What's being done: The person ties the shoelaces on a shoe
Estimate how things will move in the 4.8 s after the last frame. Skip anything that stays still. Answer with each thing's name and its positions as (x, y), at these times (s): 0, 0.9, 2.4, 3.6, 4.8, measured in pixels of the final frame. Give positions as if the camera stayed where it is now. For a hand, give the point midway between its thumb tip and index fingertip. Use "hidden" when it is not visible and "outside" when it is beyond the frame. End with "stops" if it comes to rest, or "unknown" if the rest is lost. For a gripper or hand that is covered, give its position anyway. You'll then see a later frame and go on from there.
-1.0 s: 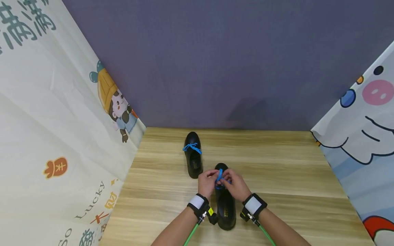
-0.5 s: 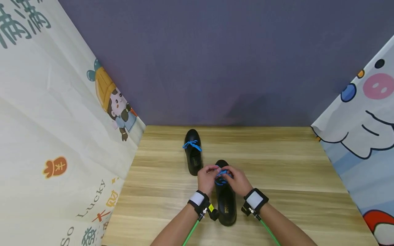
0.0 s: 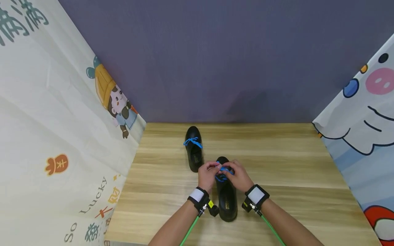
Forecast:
left hand: (222, 165) (223, 166) (209, 173) (191, 178) (219, 183)
right hand: (225, 170) (225, 175) (245, 179) (271, 184) (239, 182)

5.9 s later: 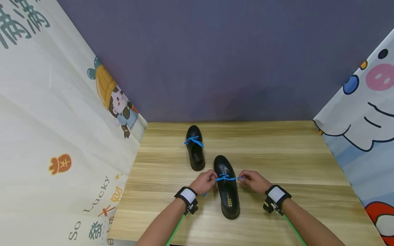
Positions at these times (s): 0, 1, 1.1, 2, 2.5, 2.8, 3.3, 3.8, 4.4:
left hand: (218, 181) (213, 181) (213, 181) (214, 181) (211, 185) (211, 182) (216, 174) (219, 173) (220, 172)
right hand: (242, 181) (245, 183) (245, 183) (244, 186) (245, 191) (244, 188) (235, 177) (229, 174) (229, 173)

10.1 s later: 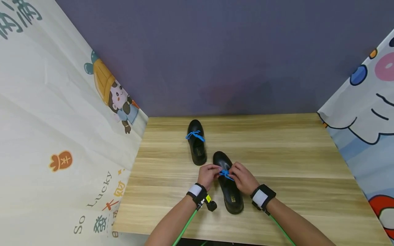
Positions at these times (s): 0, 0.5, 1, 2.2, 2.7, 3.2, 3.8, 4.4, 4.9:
left hand: (224, 169) (226, 168) (225, 165) (218, 162) stops
right hand: (231, 176) (231, 174) (235, 172) (244, 164) (243, 161) (242, 166) (242, 176) (244, 180) (240, 173)

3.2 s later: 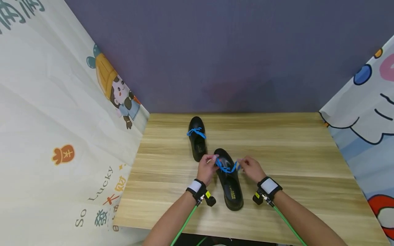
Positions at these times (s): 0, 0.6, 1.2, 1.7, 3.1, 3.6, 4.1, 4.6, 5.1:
right hand: (244, 163) (243, 173) (245, 177) (241, 170) (235, 164) (234, 160) (232, 159) (231, 161) (230, 162)

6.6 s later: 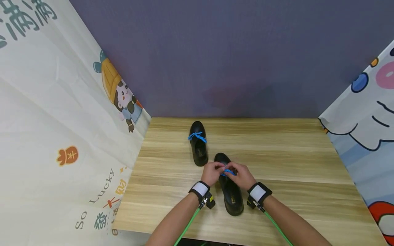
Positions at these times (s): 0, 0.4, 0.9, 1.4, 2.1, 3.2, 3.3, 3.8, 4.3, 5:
right hand: (227, 173) (228, 173) (228, 174) (229, 170) (231, 172) (232, 174) (232, 174) (235, 176) (234, 180) (233, 182)

